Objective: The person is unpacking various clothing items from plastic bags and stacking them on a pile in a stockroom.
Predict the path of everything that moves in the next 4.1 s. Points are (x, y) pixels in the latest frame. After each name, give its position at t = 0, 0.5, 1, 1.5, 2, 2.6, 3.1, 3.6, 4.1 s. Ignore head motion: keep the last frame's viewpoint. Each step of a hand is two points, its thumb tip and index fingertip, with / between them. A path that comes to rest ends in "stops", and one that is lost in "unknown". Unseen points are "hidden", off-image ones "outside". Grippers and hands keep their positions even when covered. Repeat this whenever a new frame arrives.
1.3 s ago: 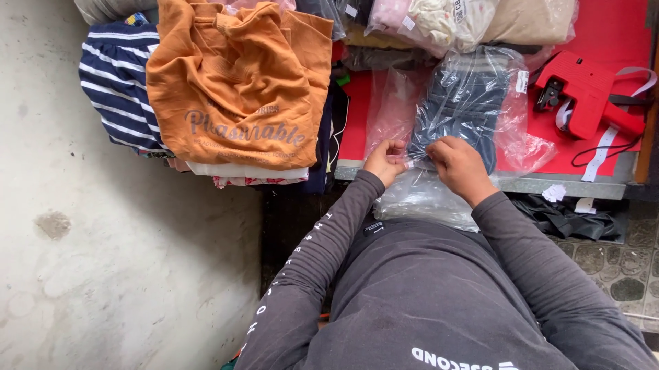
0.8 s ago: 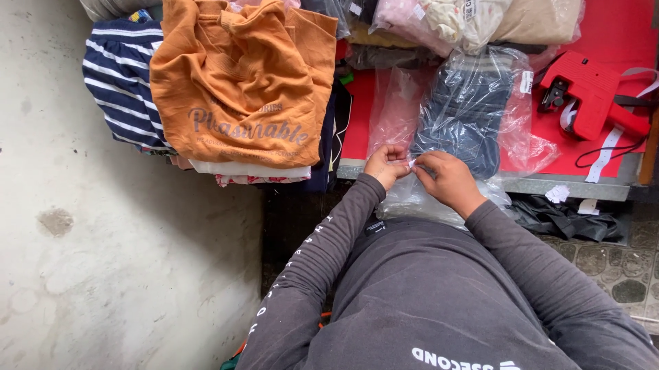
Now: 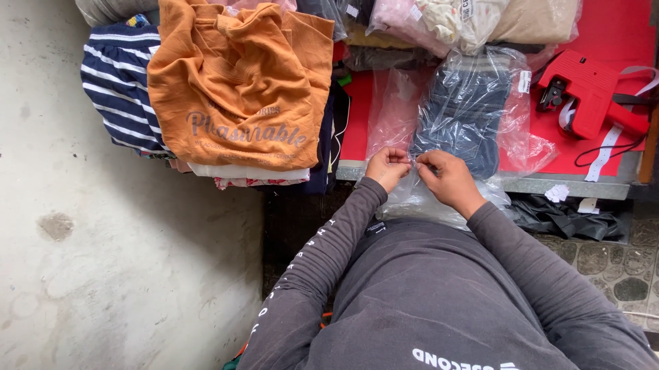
folded blue jeans: (463, 116) (463, 116) (463, 116) (463, 116) (478, 105) (409, 136) (423, 139) (434, 149) (451, 142)
clear plastic bag: (478, 116) (478, 113) (477, 113) (480, 114) (488, 106) (433, 133) (434, 135) (440, 141) (442, 135)
small white sticker: (413, 159) (412, 159) (423, 157) (555, 190) hidden hidden hidden hidden hidden
left hand: (410, 166)/(403, 153) (409, 165)/(406, 162) (395, 163)/(391, 161) (414, 136)/(405, 129) (445, 113)/(447, 99) (376, 142)/(368, 125) (396, 148)/(394, 124) (401, 150)/(392, 124) (402, 136)/(384, 127)
right hand: (419, 165)/(417, 163) (418, 164)/(416, 161) (432, 156)/(429, 154) (569, 184)/(575, 191) (523, 156)/(551, 146) (485, 166)/(483, 149) (422, 151)/(435, 138) (439, 152)/(442, 127) (461, 153)/(470, 124)

